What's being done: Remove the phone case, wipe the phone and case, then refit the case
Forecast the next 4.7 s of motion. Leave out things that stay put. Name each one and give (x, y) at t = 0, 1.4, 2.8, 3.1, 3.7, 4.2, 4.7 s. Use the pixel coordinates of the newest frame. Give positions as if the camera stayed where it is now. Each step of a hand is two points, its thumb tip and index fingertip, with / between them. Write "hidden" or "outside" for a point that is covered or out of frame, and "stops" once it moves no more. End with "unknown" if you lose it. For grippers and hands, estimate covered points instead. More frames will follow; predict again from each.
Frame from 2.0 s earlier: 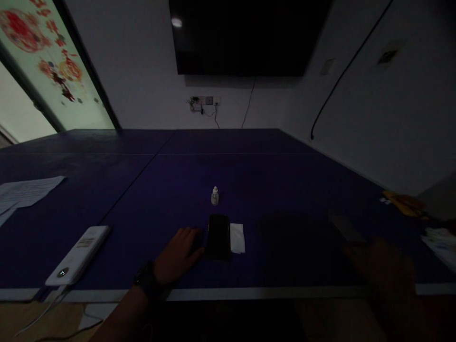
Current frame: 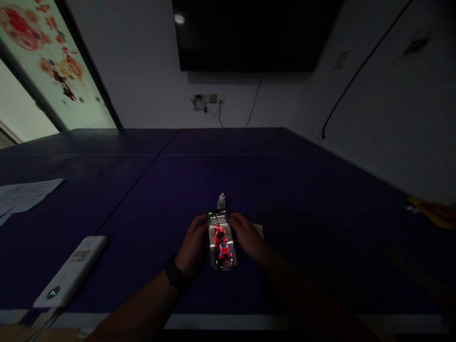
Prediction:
right hand: (228, 216)/(225, 224) (229, 221)/(225, 216) (230, 221)/(229, 227) (229, 224)/(225, 230) (227, 227)/(225, 235) (225, 228)/(223, 238) (223, 230)/(216, 234)

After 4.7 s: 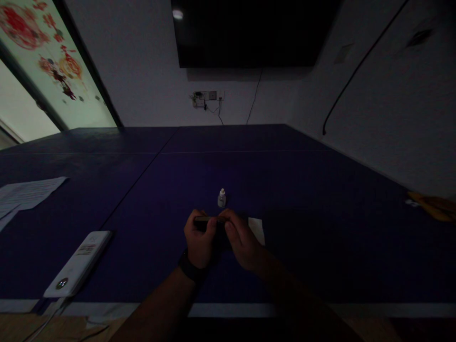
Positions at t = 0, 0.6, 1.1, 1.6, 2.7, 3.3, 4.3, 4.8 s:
smartphone in a patterned case: (219, 231) (217, 230) (218, 223) (219, 228) (213, 237) (214, 240) (207, 224) (212, 220)
left hand: (215, 216)/(206, 228) (213, 220)/(204, 225) (206, 221)/(212, 223) (213, 227)/(218, 229) (210, 237)/(216, 240) (212, 240)/(217, 242) (188, 212)/(201, 214) (206, 209)/(205, 203)
right hand: (224, 224)/(216, 228) (222, 226)/(215, 229) (226, 215)/(218, 217) (220, 227)/(216, 227) (217, 237)/(213, 239) (217, 239)/(214, 242) (219, 226)/(214, 220) (222, 222)/(214, 218)

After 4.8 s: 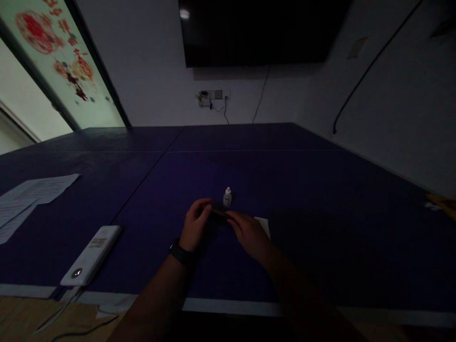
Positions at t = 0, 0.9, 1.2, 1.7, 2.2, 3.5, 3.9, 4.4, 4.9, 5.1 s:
smartphone in a patterned case: (218, 219) (227, 219) (230, 219) (231, 226) (230, 230) (231, 234) (232, 231) (228, 220) (226, 216) (226, 217)
left hand: (212, 207)/(211, 201) (220, 217)/(221, 219) (226, 218)/(226, 219) (224, 224)/(224, 230) (225, 228)/(224, 233) (227, 233)/(225, 239) (229, 229)/(226, 237) (211, 210)/(212, 221) (205, 205)/(211, 211) (204, 205)/(210, 212)
right hand: (228, 220)/(220, 217) (239, 211)/(232, 210) (236, 216)/(229, 213) (234, 225)/(226, 224) (233, 229)/(228, 230) (232, 234)/(229, 238) (235, 229)/(232, 234) (252, 206)/(243, 208) unknown

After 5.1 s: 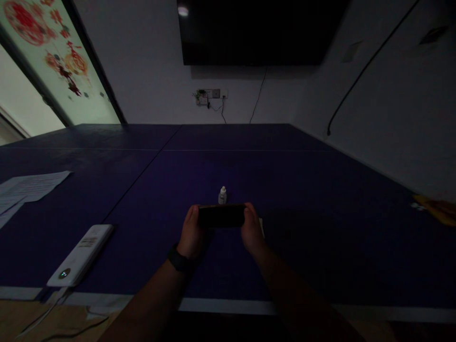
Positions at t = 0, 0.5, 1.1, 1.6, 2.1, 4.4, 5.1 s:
smartphone in a patterned case: (221, 216) (217, 215) (219, 217) (220, 216) (225, 216) (215, 220) (218, 235)
left hand: (199, 204)/(205, 211) (192, 203)/(200, 211) (193, 206)/(201, 214) (193, 206)/(203, 212) (225, 216)/(229, 212) unknown
right hand: (246, 208)/(237, 210) (240, 210)/(231, 209) (243, 211)/(234, 212) (244, 211)/(235, 213) (233, 216)/(227, 216) (224, 229)/(218, 224) (224, 217)/(221, 211)

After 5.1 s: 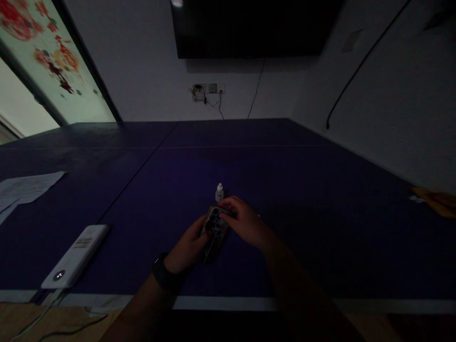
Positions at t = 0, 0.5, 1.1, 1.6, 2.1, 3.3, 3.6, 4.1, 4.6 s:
smartphone in a patterned case: (215, 233) (215, 234) (215, 229) (215, 230) (215, 216) (216, 216) (216, 214) (214, 211) (213, 211)
left hand: (213, 230)/(218, 215) (214, 235)/(219, 223) (213, 226)/(215, 214) (213, 226)/(214, 216) (212, 216)/(212, 203) (212, 211)/(216, 207) (213, 209)/(215, 206) (208, 208)/(210, 209) (207, 207)/(211, 208)
right hand: (220, 214)/(217, 208) (221, 220)/(222, 214) (220, 212)/(225, 210) (218, 217)/(226, 210) (220, 213)/(226, 206) (215, 215)/(224, 211) (216, 212)/(226, 207) (213, 212)/(220, 202) (211, 211)/(218, 204)

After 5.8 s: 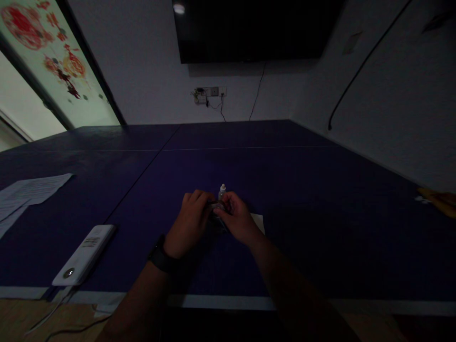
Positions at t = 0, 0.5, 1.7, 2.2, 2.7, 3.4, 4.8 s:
smartphone in a patterned case: (215, 215) (216, 214) (216, 213) (217, 210) (220, 209) (214, 221) (218, 229)
left hand: (211, 206)/(216, 206) (212, 206)/(218, 206) (211, 204)/(217, 205) (210, 206)/(216, 205) (211, 206)/(217, 207) (205, 218)/(209, 216) (215, 220)/(218, 222)
right hand: (215, 210)/(222, 205) (216, 210)/(222, 203) (215, 209)/(221, 202) (218, 211)/(220, 202) (219, 211)/(222, 202) (215, 245)/(206, 210) (209, 247)/(217, 220)

